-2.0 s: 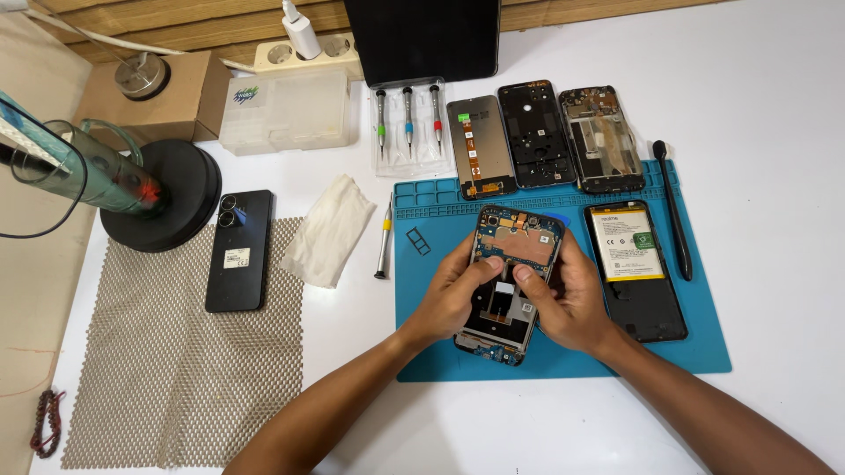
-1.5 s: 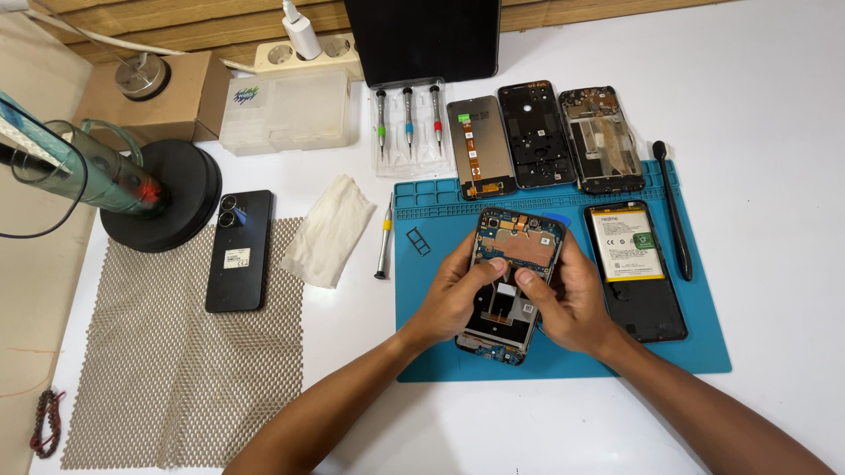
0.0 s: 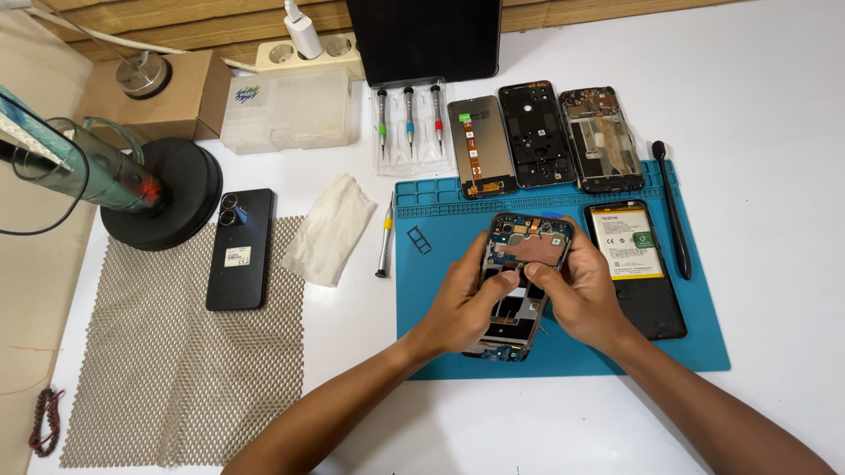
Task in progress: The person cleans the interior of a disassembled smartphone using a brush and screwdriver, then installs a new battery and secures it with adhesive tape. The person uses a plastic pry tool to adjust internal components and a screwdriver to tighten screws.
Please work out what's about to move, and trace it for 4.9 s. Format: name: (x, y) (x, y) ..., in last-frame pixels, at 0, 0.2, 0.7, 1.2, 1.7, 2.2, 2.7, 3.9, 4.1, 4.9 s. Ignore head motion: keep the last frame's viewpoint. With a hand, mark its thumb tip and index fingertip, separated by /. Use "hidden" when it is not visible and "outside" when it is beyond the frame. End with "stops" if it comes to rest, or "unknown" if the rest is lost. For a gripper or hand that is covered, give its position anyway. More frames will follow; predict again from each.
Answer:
opened smartphone with exposed circuit board: (516, 288) (517, 288) (506, 286) (500, 286) (512, 221) (515, 222) (524, 218) (478, 201) (484, 223) (511, 263)
silver screwdriver with orange band: hidden hidden hidden (527, 306) (527, 306) (527, 306) (527, 306) (521, 298) (569, 284) (600, 227)
left hand: (511, 275)/(522, 246) (511, 276)/(522, 248) (494, 250)/(514, 230) (502, 255)/(515, 242) (448, 230)/(450, 205) (441, 239)/(449, 202) (457, 238)/(464, 201) (417, 202)/(424, 189) (426, 221)/(431, 208) (457, 314)/(454, 233)
right hand: (534, 268)/(529, 237) (531, 266)/(529, 238) (533, 251)/(520, 233) (532, 249)/(518, 243) (560, 226)/(550, 214) (560, 228)/(552, 217) (563, 218)/(558, 209) (520, 320)/(519, 309) (575, 301)/(565, 299) (558, 308)/(576, 227)

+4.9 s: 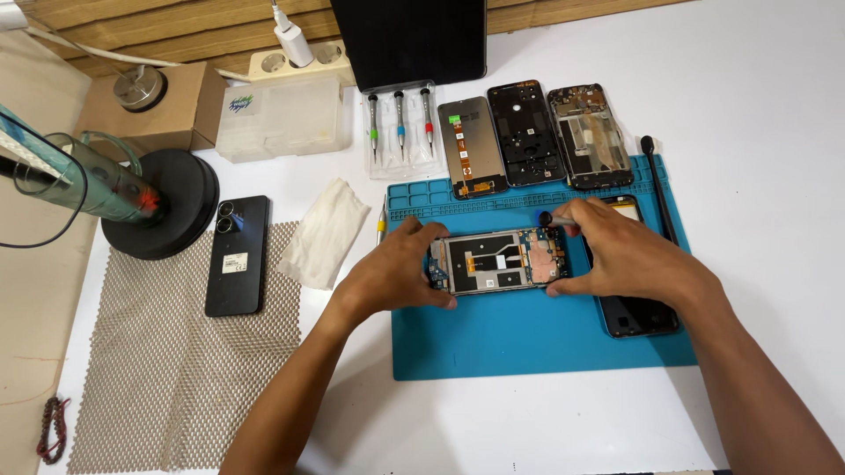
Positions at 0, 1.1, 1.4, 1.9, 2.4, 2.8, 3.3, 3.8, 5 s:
white phone battery with yellow edges: (622, 212) (622, 212) (622, 212) (622, 212) (626, 235) (620, 222) (532, 229) (484, 264) (495, 267)
silver screwdriver with orange band: (570, 222) (592, 179) (609, 171) (699, 207) (707, 207) (708, 204) (637, 225) (600, 224) (576, 255)
left hand: (448, 313)/(443, 233) (478, 248)/(440, 170) (490, 248)/(456, 177) (590, 256)/(567, 248) (612, 251)/(582, 252) (597, 228)/(579, 212) (514, 286)/(504, 202) (458, 306)/(475, 243) (477, 297)/(494, 264)
right hand: (548, 304)/(564, 223) (598, 183)/(582, 195) (597, 179)/(595, 198) (627, 273)/(619, 204) (629, 280)/(619, 199) (615, 260)/(625, 191) (551, 228)/(560, 240) (553, 216)/(564, 254) (553, 270)/(542, 261)

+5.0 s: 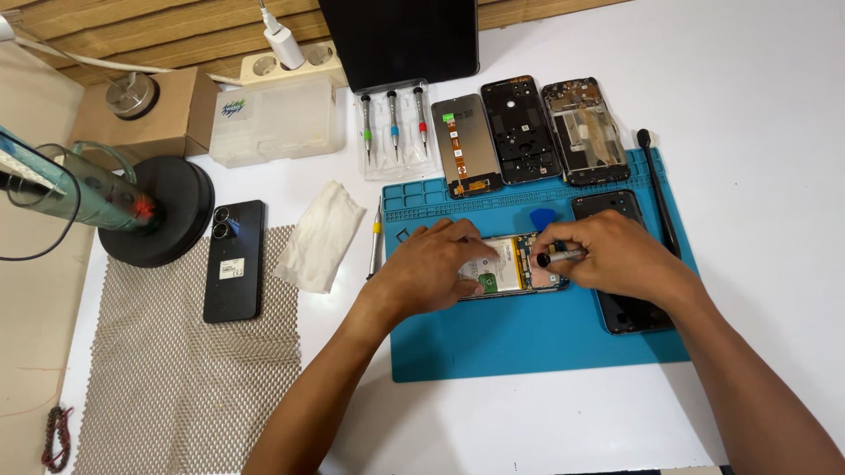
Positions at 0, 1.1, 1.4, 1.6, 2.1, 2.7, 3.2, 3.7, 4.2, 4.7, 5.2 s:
opened smartphone with exposed circuit board: (502, 267) (497, 269) (500, 253) (501, 219) (509, 217) (498, 266) (502, 273) stops
white phone battery with yellow edges: (491, 267) (486, 269) (485, 260) (498, 237) (511, 232) (484, 273) stops
silver screwdriver with orange band: (568, 255) (604, 164) (613, 155) (589, 199) (576, 207) (662, 155) (621, 227) (615, 231) (601, 229) (569, 233) (549, 262)
small black plastic speaker cover: hidden (597, 256) (597, 256) (597, 256) (597, 256) (597, 256) (597, 256) (600, 255) (588, 259) (518, 222) (509, 221)
left hand: (474, 297)/(491, 263) (484, 313)/(485, 239) (491, 274)/(486, 243) (491, 230)/(491, 207) (500, 230)/(492, 212) (480, 262)/(502, 227) (490, 265)/(500, 229) (502, 259)/(505, 230) (535, 256)/(533, 236) (510, 232)/(517, 217) (484, 211)/(497, 185)
right hand: (550, 268)/(539, 259) (596, 173)/(589, 175) (601, 168)/(595, 180) (549, 212)/(573, 206) (526, 232)/(565, 219) (626, 150)/(648, 187) (610, 294)/(600, 219) (616, 302)/(607, 235) (587, 302)/(580, 228) (533, 254)/(538, 225) (523, 256)/(526, 234)

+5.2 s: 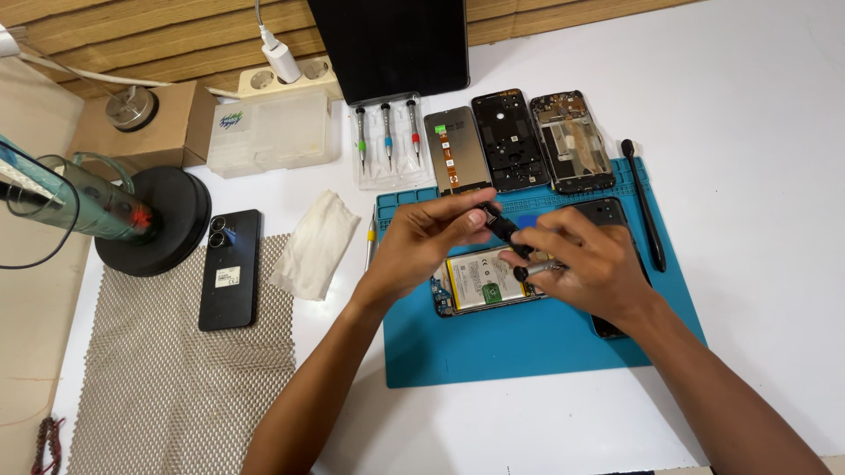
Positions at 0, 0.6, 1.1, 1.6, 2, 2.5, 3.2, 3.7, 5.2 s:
silver screwdriver with orange band: (543, 268) (531, 286) (509, 300) (493, 318) (476, 334) (466, 344) (470, 338) (481, 244) (392, 239)
small black plastic speaker cover: (503, 228) (486, 250) (435, 289) (434, 291) (431, 293) (431, 298) (428, 296) hidden (421, 292)
left hand: (479, 218)/(492, 193) (476, 241)/(481, 220) (430, 271)/(433, 257) (433, 281)/(430, 263) (433, 279)/(429, 263) (435, 298)/(428, 261) (428, 295)/(426, 268) (507, 261)/(507, 217) (396, 240)/(362, 201)
right hand: (517, 262)/(520, 240) (508, 285)/(503, 262) (499, 315)/(491, 291) (480, 329)/(477, 309) (462, 337)/(450, 311) (453, 341)/(446, 320) (462, 346)/(451, 323) (505, 256)/(508, 250) (437, 282)/(437, 259)

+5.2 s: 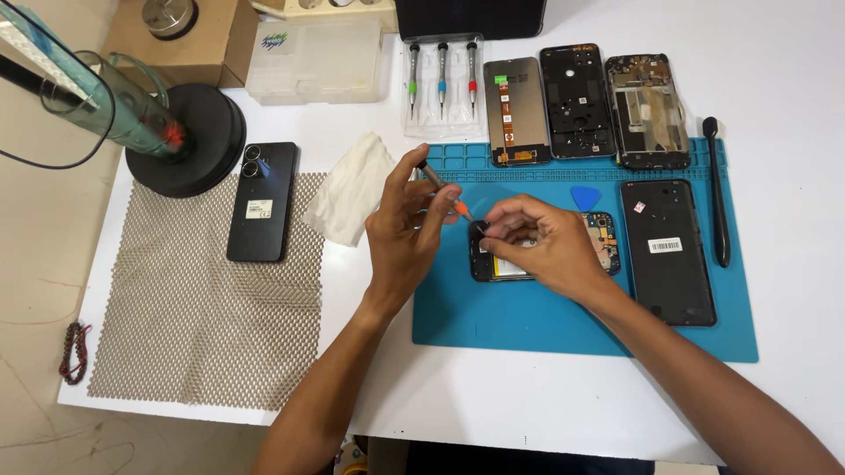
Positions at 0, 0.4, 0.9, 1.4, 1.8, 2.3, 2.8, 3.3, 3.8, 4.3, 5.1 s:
silver screwdriver with orange band: (449, 194) (455, 200) (464, 205) (479, 217) (475, 208) (479, 204) (487, 214) (494, 221) (497, 222) (488, 218) (497, 223)
left hand: (452, 196)/(422, 148) (461, 204)/(428, 157) (468, 210)/(447, 162) (477, 234)/(482, 185) (473, 220)/(472, 173) (478, 216)/(477, 168) (491, 236)/(491, 182) (492, 242)/(502, 193) (492, 238)/(502, 201) (491, 238)/(500, 187) (500, 250)/(502, 200)
right hand: (485, 246)/(488, 221) (490, 244)/(500, 205) (490, 245)/(499, 208) (496, 252)/(489, 211) (509, 246)/(491, 203) (515, 240)/(500, 197) (518, 242)/(506, 205) (515, 243)/(507, 203) (485, 247)/(500, 191) (541, 238)/(545, 188) (660, 224)/(664, 218)

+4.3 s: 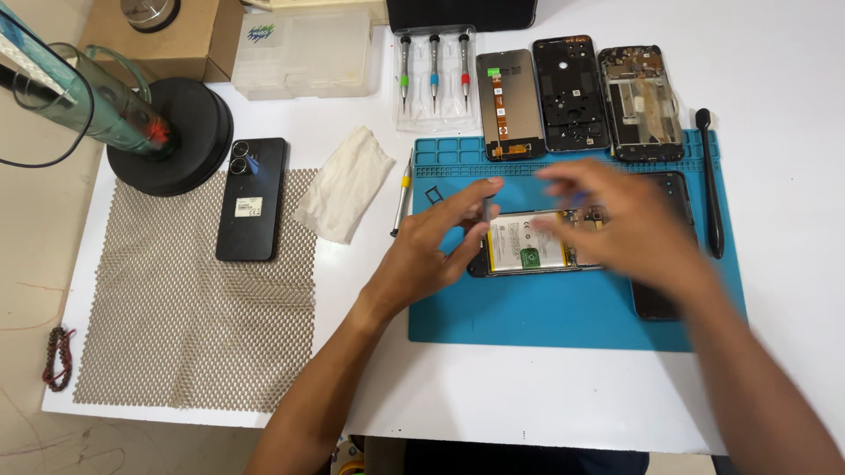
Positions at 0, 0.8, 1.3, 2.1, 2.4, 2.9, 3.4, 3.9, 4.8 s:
silver screwdriver with orange band: (485, 211) (493, 216) (490, 212) (467, 207) (468, 208) (469, 210) (477, 216) (473, 229) (471, 232)
left hand: (487, 232)/(496, 180) (497, 244)/(499, 193) (491, 235)/(498, 180) (485, 233)/(444, 164) (486, 233)/(446, 166) (485, 233)/(442, 167) (484, 242)/(462, 172) (474, 254)/(482, 199) (458, 258)/(475, 211)
right hand: (537, 231)/(542, 179) (657, 215)/(661, 208) (644, 208)/(663, 204) (502, 251)/(508, 213) (506, 250)/(511, 215) (510, 248)/(516, 215) (500, 255)/(507, 223) (508, 268)/(491, 238) (505, 262)/(500, 229)

